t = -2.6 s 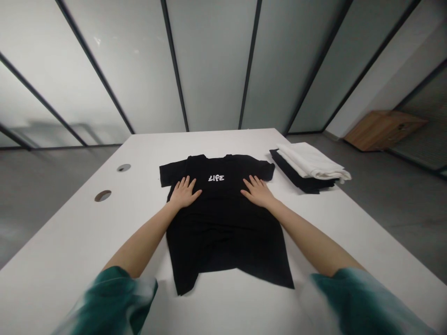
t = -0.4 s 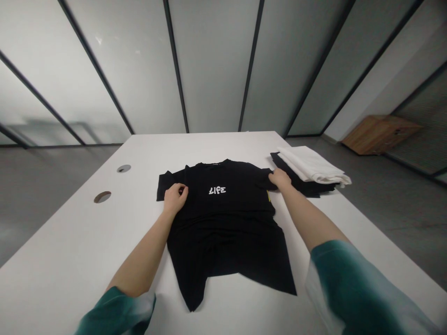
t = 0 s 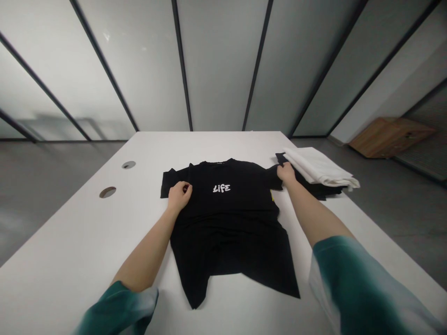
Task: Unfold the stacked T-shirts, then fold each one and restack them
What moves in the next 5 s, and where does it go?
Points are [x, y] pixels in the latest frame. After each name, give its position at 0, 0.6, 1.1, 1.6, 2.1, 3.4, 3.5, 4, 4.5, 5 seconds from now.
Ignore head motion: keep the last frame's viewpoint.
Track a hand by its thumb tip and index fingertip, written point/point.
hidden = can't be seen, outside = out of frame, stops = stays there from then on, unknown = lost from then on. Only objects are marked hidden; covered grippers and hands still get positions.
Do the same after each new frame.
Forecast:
left hand: [191, 186]/[191, 188] [191, 187]/[191, 188] [191, 187]/[192, 189] [191, 187]/[192, 189] [192, 188]/[193, 190] [167, 186]/[158, 186] [164, 186]/[155, 184] [162, 185]/[160, 177] [183, 167]/[186, 160] [195, 192]/[193, 185]
right hand: [279, 166]/[280, 164] [250, 158]/[246, 158] [245, 186]/[248, 180] [251, 165]/[254, 161] [242, 173]/[246, 165] [242, 194]/[243, 184] stops

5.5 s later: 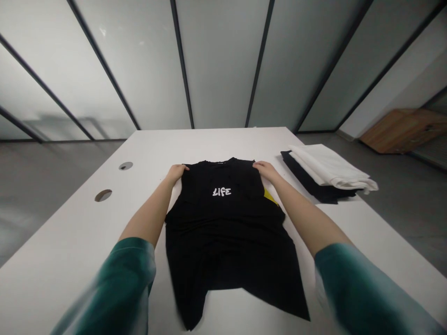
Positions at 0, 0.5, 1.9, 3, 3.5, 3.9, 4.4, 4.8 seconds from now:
black printed T-shirt: [227, 223] [226, 212] [227, 201] [223, 183] [229, 185] [223, 176] [226, 183] [229, 200]
left hand: [186, 167]/[189, 171] [189, 142]/[187, 141] [199, 229]/[196, 215] [187, 206]/[194, 202] [178, 164]/[182, 163] [186, 187]/[176, 183] [185, 200]/[178, 200] [183, 183]/[178, 177]
right hand: [254, 166]/[251, 167] [250, 145]/[255, 141] [262, 225]/[259, 212] [270, 200]/[263, 198] [278, 162]/[274, 158] [262, 186]/[265, 179] [278, 203]/[278, 205] [275, 186]/[273, 186]

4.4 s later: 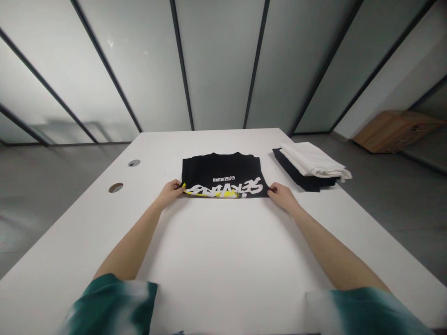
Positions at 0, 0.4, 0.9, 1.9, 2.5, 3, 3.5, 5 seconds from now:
black printed T-shirt: [223, 176] [226, 191] [226, 191] [229, 185] [229, 186] [230, 185] [232, 186] [224, 157]
left hand: [188, 189]/[182, 190] [186, 177]/[181, 172] [186, 168]/[186, 172] [190, 195]/[183, 200] [177, 197]/[174, 198] [210, 193]/[205, 189] [229, 163]/[228, 160] [196, 122]/[190, 121]
right hand: [269, 192]/[269, 194] [266, 178]/[264, 178] [259, 164]/[257, 167] [270, 188]/[276, 196] [282, 196]/[284, 193] [250, 202]/[250, 194] [235, 211]/[234, 205] [273, 130]/[271, 135]

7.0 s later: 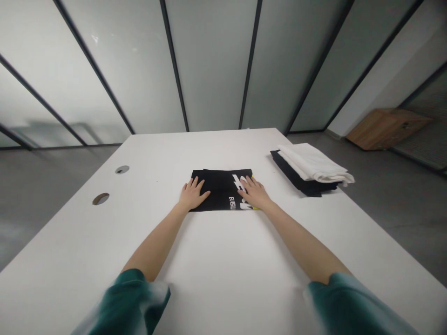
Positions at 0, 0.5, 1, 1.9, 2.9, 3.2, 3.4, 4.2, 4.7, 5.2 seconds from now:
black printed T-shirt: [223, 190] [223, 189] [224, 190] [224, 190] [215, 191] [216, 187] [217, 187] [219, 181] [220, 191] [219, 194]
left hand: [210, 191]/[204, 180] [205, 190]/[201, 181] [205, 190]/[201, 182] [192, 197]/[195, 193] [204, 189]/[200, 185] [216, 201]/[208, 186] [216, 199]/[209, 187] [208, 201]/[210, 199] [196, 179]/[198, 175] [205, 182]/[202, 173]
right hand: [238, 190]/[240, 180] [243, 188]/[243, 181] [249, 185]/[255, 184] [251, 187]/[247, 186] [232, 196]/[231, 193] [224, 210]/[222, 201] [223, 212]/[222, 198] [240, 198]/[231, 191] [242, 183]/[238, 180] [229, 179]/[229, 170]

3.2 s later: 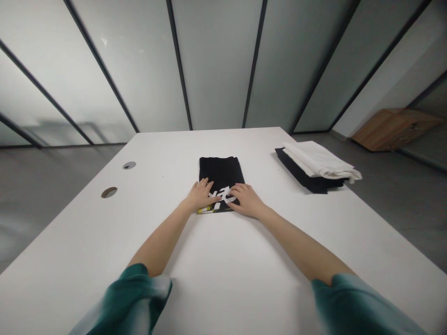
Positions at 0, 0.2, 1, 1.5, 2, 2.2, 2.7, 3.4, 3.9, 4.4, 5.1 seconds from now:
black printed T-shirt: [221, 183] [221, 183] [223, 177] [225, 186] [224, 190] [223, 190] [224, 190] [222, 189] [220, 192] [300, 157] [369, 124]
left hand: [220, 196]/[213, 182] [220, 195]/[213, 183] [212, 196]/[215, 194] [202, 173]/[204, 169] [210, 178]/[207, 169] [220, 189]/[216, 178] [197, 177]/[198, 177] [197, 177]/[197, 179] stops
right hand: [228, 205]/[227, 197] [228, 207]/[226, 194] [244, 194]/[235, 187] [247, 179]/[242, 175] [233, 175]/[234, 167] [228, 188]/[227, 179] [244, 178]/[244, 179] [235, 185]/[239, 182] [232, 187]/[229, 185] [307, 153]/[307, 146] [373, 126]/[372, 124]

